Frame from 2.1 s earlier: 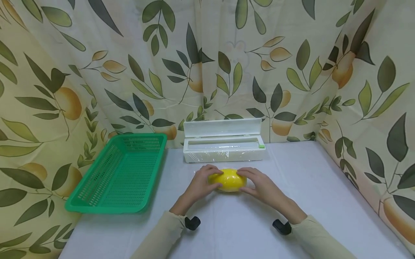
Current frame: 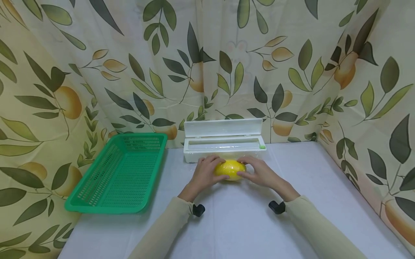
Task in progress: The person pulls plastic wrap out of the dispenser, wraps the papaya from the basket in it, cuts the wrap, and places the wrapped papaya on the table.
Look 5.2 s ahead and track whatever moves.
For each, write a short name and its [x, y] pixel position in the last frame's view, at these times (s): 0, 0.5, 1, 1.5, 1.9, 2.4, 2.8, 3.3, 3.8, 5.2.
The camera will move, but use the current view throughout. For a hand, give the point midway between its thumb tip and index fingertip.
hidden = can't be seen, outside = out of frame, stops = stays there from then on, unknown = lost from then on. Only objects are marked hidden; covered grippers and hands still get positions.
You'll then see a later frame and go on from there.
right hand: [244, 167] [243, 163] [242, 159] [242, 160] [242, 161] [243, 160] [252, 155] [263, 146] [266, 146] [267, 146]

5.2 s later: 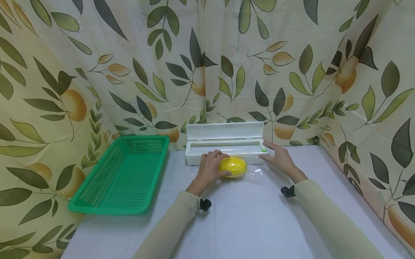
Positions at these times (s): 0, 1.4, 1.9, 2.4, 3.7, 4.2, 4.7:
left hand: [238, 165] [255, 152] [270, 148] [274, 148] [272, 150] stops

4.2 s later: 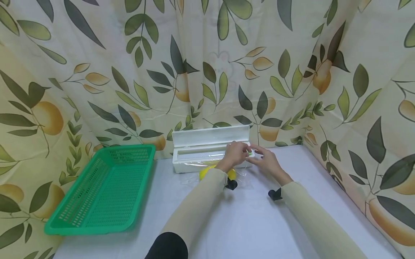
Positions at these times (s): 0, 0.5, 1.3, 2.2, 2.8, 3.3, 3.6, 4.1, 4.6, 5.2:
yellow papaya: [217, 174] [217, 174] [217, 174] [217, 174] [217, 174] [217, 174] [217, 174] [217, 174] [218, 183] [218, 185]
clear plastic wrap sheet: [209, 168] [209, 168] [209, 168] [209, 168] [209, 168] [209, 168] [209, 168] [210, 179] [208, 186] [206, 187]
small green slide cutter: [250, 154] [249, 154] [244, 153] [201, 156] [181, 158] [175, 160] hidden hidden hidden [175, 159]
left hand: [257, 153] [256, 154] [252, 154] [210, 157] [190, 158] [184, 157] [191, 159] [190, 160] [189, 164] [189, 171]
right hand: [256, 152] [255, 151] [256, 152] [255, 151] [256, 151] [254, 151] [254, 152] [253, 159] [254, 165] [256, 174]

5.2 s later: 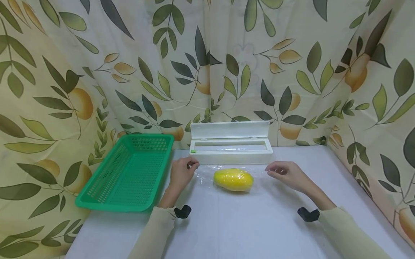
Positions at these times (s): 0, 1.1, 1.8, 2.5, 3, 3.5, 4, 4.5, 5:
yellow papaya: [233, 180] [233, 182] [233, 184] [233, 184] [233, 185] stops
clear plastic wrap sheet: [232, 177] [232, 181] [232, 183] [232, 183] [232, 184] [233, 186] stops
left hand: [206, 163] [201, 171] [204, 175] [204, 176] [206, 178] [205, 180] [209, 176] [226, 184] [235, 189]
right hand: [274, 172] [276, 185] [273, 188] [273, 187] [272, 189] [275, 187] [270, 180] [249, 175] [239, 182]

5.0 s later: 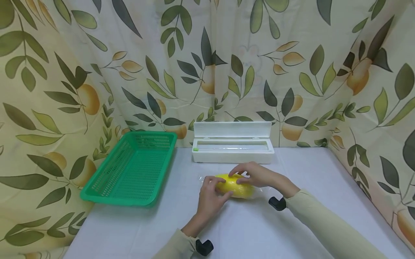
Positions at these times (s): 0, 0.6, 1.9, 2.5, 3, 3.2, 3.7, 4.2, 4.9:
yellow papaya: [234, 186] [237, 184] [241, 188] stops
clear plastic wrap sheet: [234, 186] [239, 186] [243, 190] [243, 190] [244, 190] [244, 190] [243, 187] stops
left hand: [236, 187] [239, 183] [246, 184] [244, 190] [246, 205] [248, 204] [249, 198] [252, 196] [248, 192]
right hand: [241, 180] [247, 180] [257, 185] [259, 189] [261, 206] [260, 206] [260, 196] [258, 194] [255, 192]

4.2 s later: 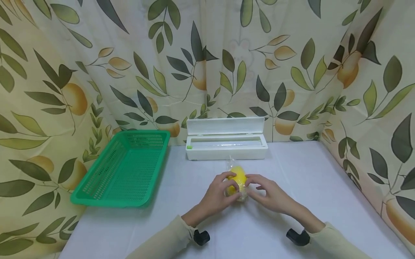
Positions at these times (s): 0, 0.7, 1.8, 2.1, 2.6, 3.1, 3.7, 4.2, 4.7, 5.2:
left hand: [246, 193] [242, 188] [245, 188] [245, 189] [243, 187] [243, 184] [243, 180] stops
right hand: [253, 190] [249, 188] [250, 187] [249, 187] [248, 186] [250, 185] [247, 183] [248, 182] stops

